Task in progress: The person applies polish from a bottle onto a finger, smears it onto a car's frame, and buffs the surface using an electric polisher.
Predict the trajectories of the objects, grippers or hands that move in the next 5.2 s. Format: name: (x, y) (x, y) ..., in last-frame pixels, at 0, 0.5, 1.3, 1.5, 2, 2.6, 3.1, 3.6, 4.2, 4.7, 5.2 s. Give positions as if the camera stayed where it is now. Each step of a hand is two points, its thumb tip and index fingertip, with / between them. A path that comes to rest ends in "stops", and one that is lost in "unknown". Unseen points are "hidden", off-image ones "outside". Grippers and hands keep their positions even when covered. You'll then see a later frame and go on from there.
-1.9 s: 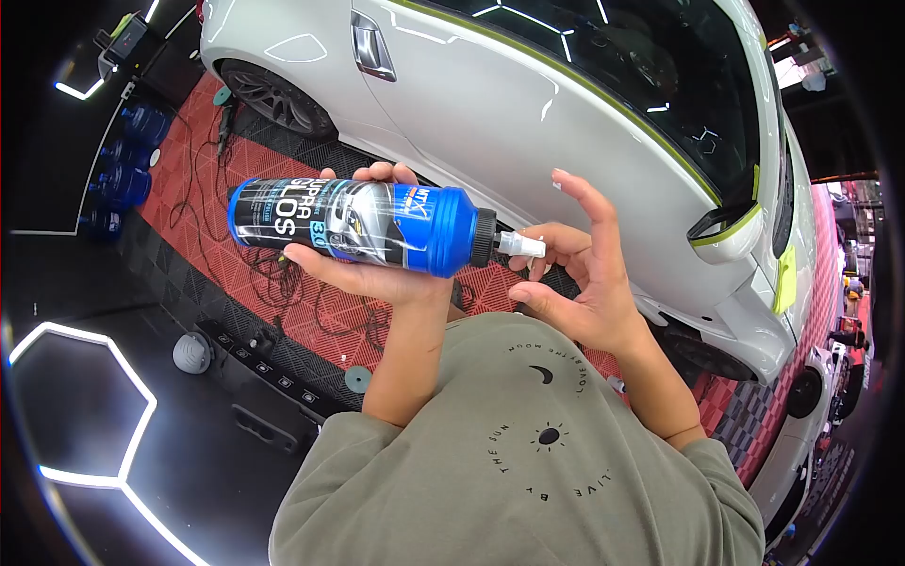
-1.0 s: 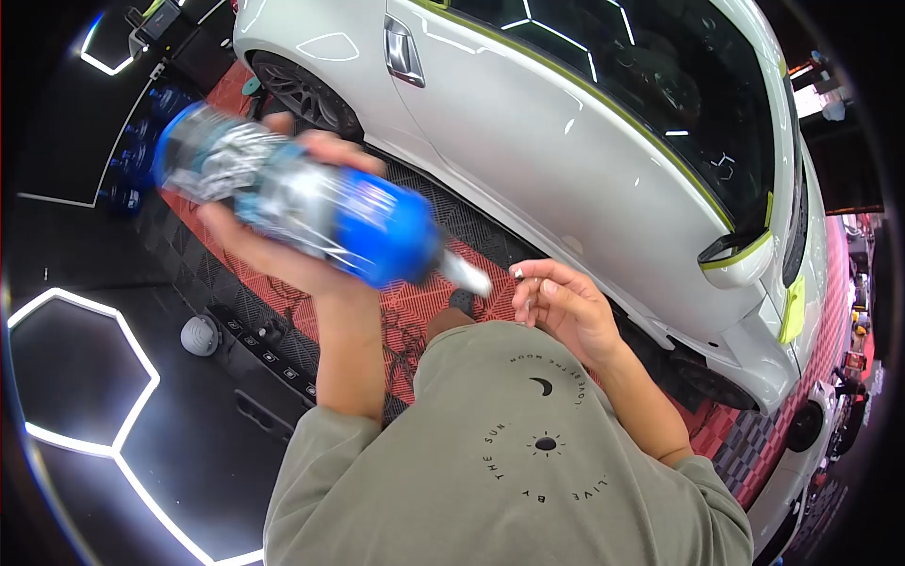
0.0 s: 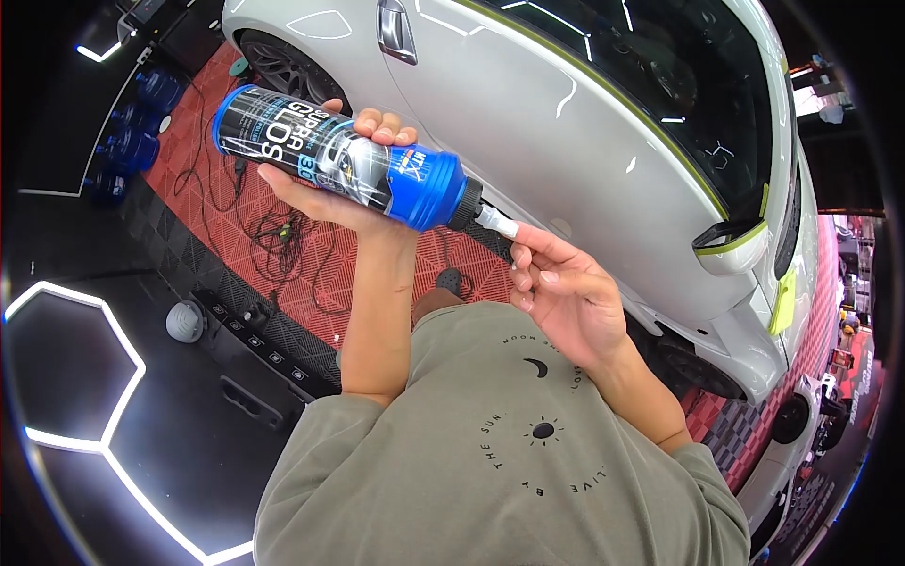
blue polish bottle with black label: (351, 161) (390, 178) (412, 200) (411, 202) (389, 185) (400, 181) (408, 177) (424, 177) (248, 213) (292, 159) (305, 165)
left hand: (260, 186)/(336, 94) (293, 192)/(363, 114) (320, 215)/(392, 132) (322, 219)/(396, 135) (299, 203)/(367, 128) (309, 183)/(388, 121) (314, 169)/(401, 116) (330, 154)/(421, 114) (83, 315)/(143, 133) (180, 201)/(260, 85) (207, 205)/(270, 90)
right hand: (548, 274)/(513, 222) (633, 193)/(596, 130) (632, 173)/(561, 125) (624, 172)/(554, 128) (610, 163)/(576, 111) (515, 238)/(536, 195) (531, 250)/(548, 218) (538, 261)/(554, 240) (577, 255)/(564, 223) (534, 282)/(486, 226) (551, 266)/(487, 212)

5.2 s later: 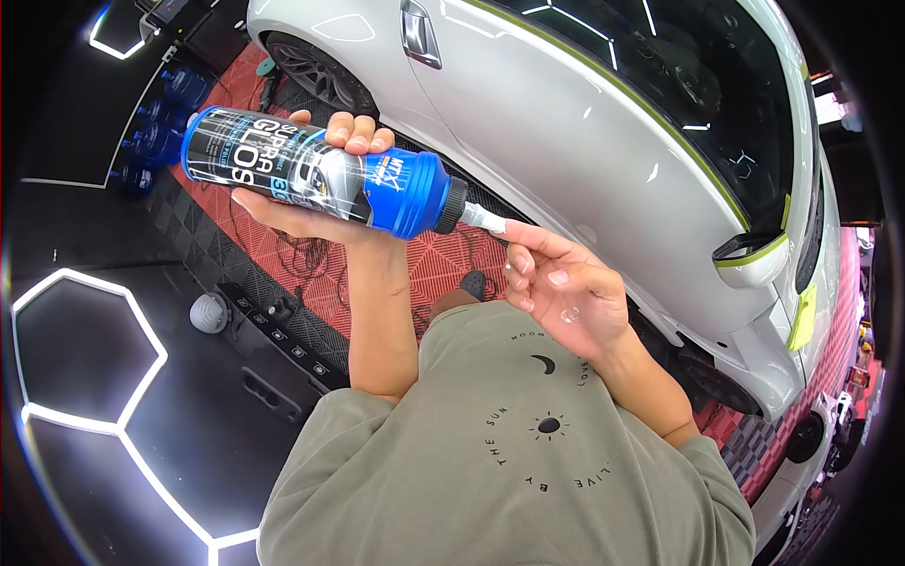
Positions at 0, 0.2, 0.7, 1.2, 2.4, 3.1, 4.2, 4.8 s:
blue polish bottle with black label: (325, 174) (327, 172) (342, 173) (313, 213) (491, 286) (519, 176) (550, 174) (528, 166)
left hand: (233, 209)/(290, 104) (238, 207)/(299, 103) (255, 198)/(317, 114) (292, 202)/(310, 177) (466, 275)/(480, 256) (501, 150)/(519, 146) (539, 144)/(554, 141) (523, 140)/(533, 133)
right hand: (559, 277)/(499, 222) (563, 273)/(501, 222) (574, 277)/(513, 221) (620, 300)/(597, 259) (819, 111)/(807, 85) (827, 132)/(817, 106) (825, 208)/(829, 183) (812, 211)/(820, 184)

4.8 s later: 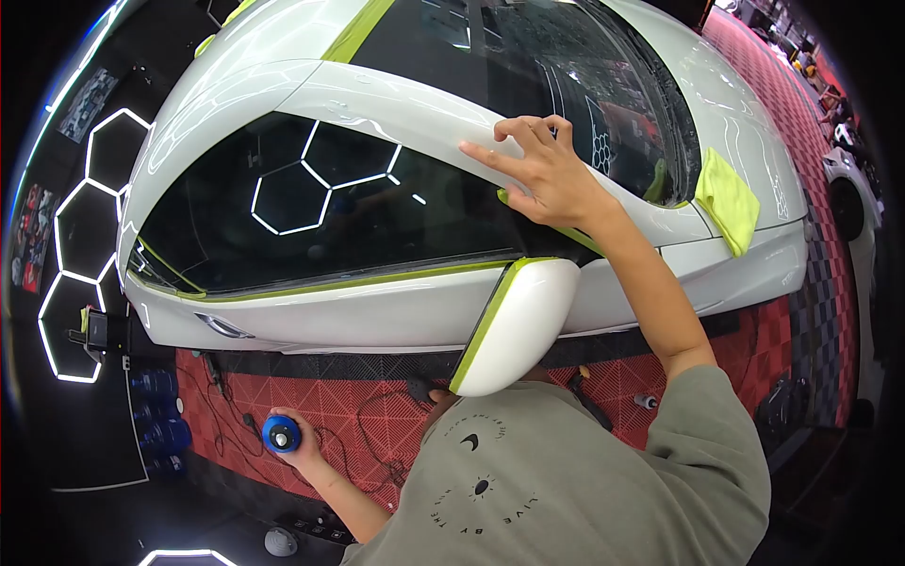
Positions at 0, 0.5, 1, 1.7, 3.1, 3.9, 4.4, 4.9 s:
blue polish bottle with black label: (281, 433) (279, 446) (289, 454) (303, 463) (300, 470) (287, 456) (238, 428) (221, 419)
left hand: (266, 423)/(270, 410) (262, 443)/(265, 427) unknown
right hand: (519, 181)/(471, 147) (529, 159)/(497, 118) unknown

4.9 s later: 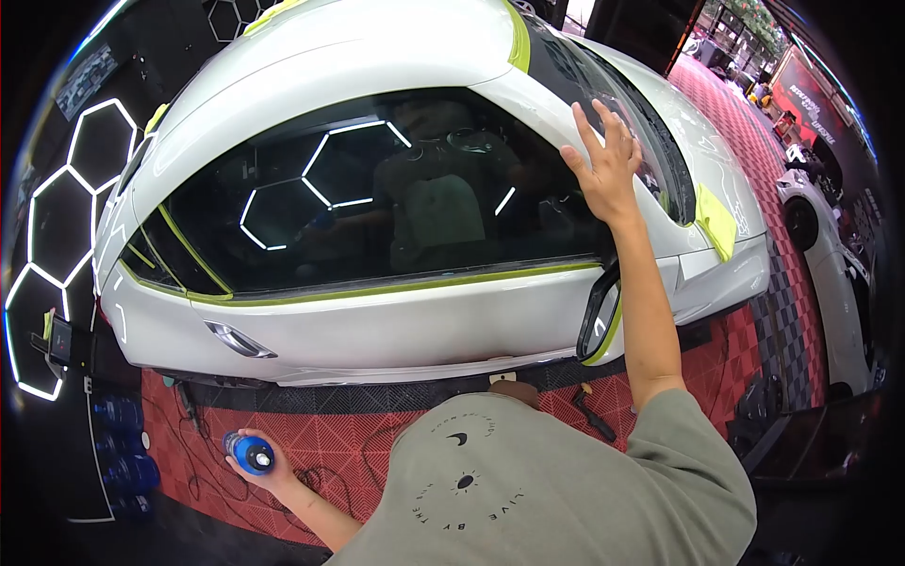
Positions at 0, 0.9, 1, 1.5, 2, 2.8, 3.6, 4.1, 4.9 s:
blue polish bottle with black label: (250, 451) (266, 436) (285, 439) (519, 412) (570, 507) (553, 513) (553, 513) hidden hidden
black cordless polisher with orange pad: (593, 415) (593, 415) (593, 415) (593, 415) (593, 415) (596, 430) (695, 456) (697, 442) (701, 381)
left hand: (227, 450)/(236, 430) (246, 426)/(268, 415) (269, 425)/(292, 416) (523, 394)/(530, 411) (572, 470)/(560, 468) (592, 414)/(593, 405) (721, 441)/(732, 425) (778, 435)/(758, 416) (760, 332)/(743, 352)
right hand: (553, 150)/(564, 109) (518, 142)/(564, 108) (512, 148)/(551, 112) (540, 445)/(561, 409) (578, 513)/(593, 512) (570, 523)/(575, 524) (721, 466)/(733, 445) (671, 478)/(679, 442) (710, 428)/(743, 411)

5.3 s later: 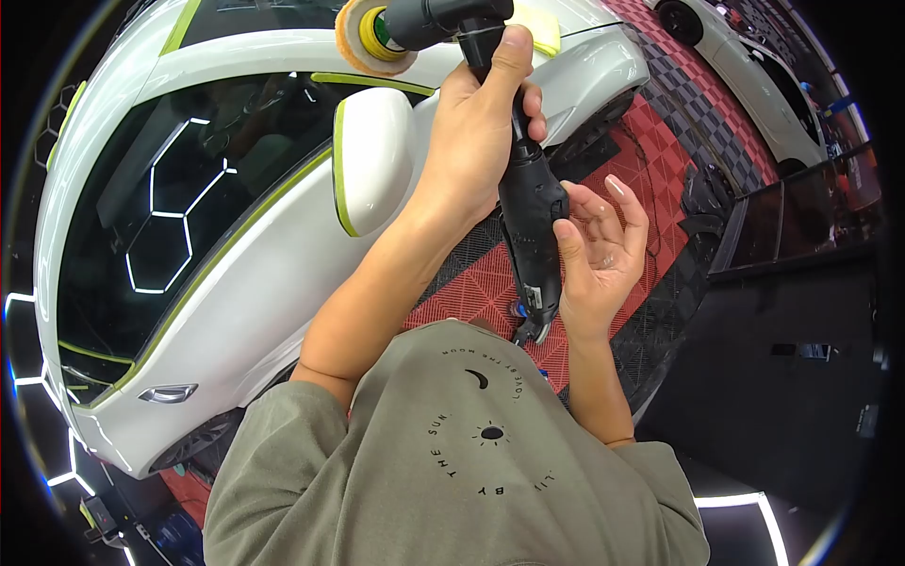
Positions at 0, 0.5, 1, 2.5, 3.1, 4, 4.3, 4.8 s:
black cordless polisher with orange pad: (523, 156) (519, 160) (503, 147) (213, 61) (261, 30) (401, 37) (438, 43) outside
left hand: (515, 23)/(533, 77) (505, 25)/(524, 76) (474, 9)/(499, 61) (117, 53)/(168, 27) (168, 31)/(218, 15) (330, 3)/(361, 8) (384, 6)/(405, 16) outside
right hand: (558, 216)/(611, 174) (559, 216)/(597, 172) (546, 207)/(580, 158) (292, 118)/(300, 98) (346, 71)/(348, 55) (469, 73)/(454, 59) (500, 81)/(485, 67) (380, 37)/(382, 32)

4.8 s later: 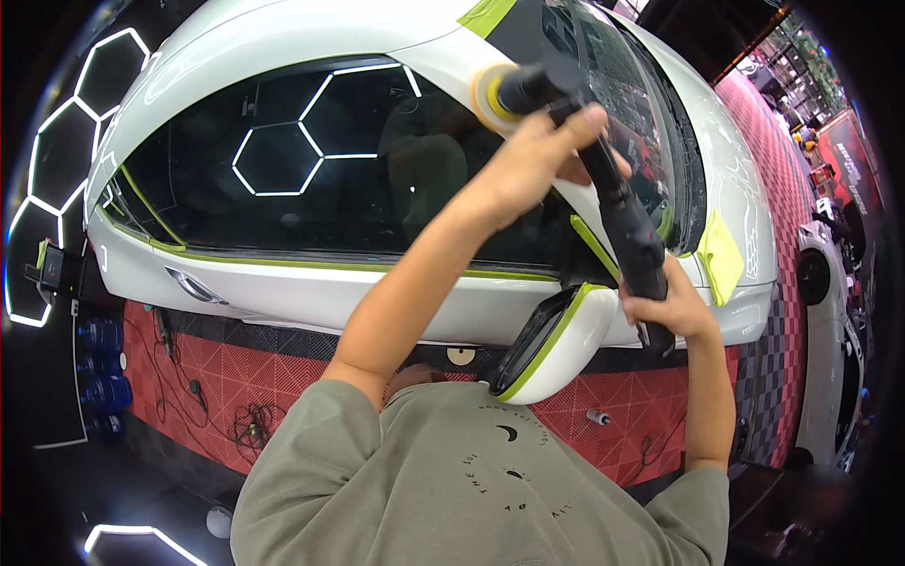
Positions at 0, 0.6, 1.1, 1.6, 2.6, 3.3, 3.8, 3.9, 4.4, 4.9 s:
black cordless polisher with orange pad: (618, 205) (647, 276) (664, 250) (618, 130) (670, 259) (630, 194) (658, 290) (659, 298) (590, 174) (593, 210)
left hand: (601, 107)/(607, 137) (662, 212)/(652, 229) (680, 166)/(668, 190) (566, 1)/(593, 51) (679, 165)/(673, 196) (620, 76)/(633, 130) (664, 225)/(666, 259) (666, 238)/(669, 272) (523, 60)/(568, 91) (528, 136)/(569, 141)
right hand: (625, 305)/(628, 287) (631, 359)/(633, 335) (653, 336)/(641, 315) (629, 241)/(620, 222) (662, 345)/(651, 328) (625, 299)/(619, 276) (641, 364)/(646, 341) (641, 369)/(646, 346) (601, 286)/(606, 264) (611, 303)/(619, 282)

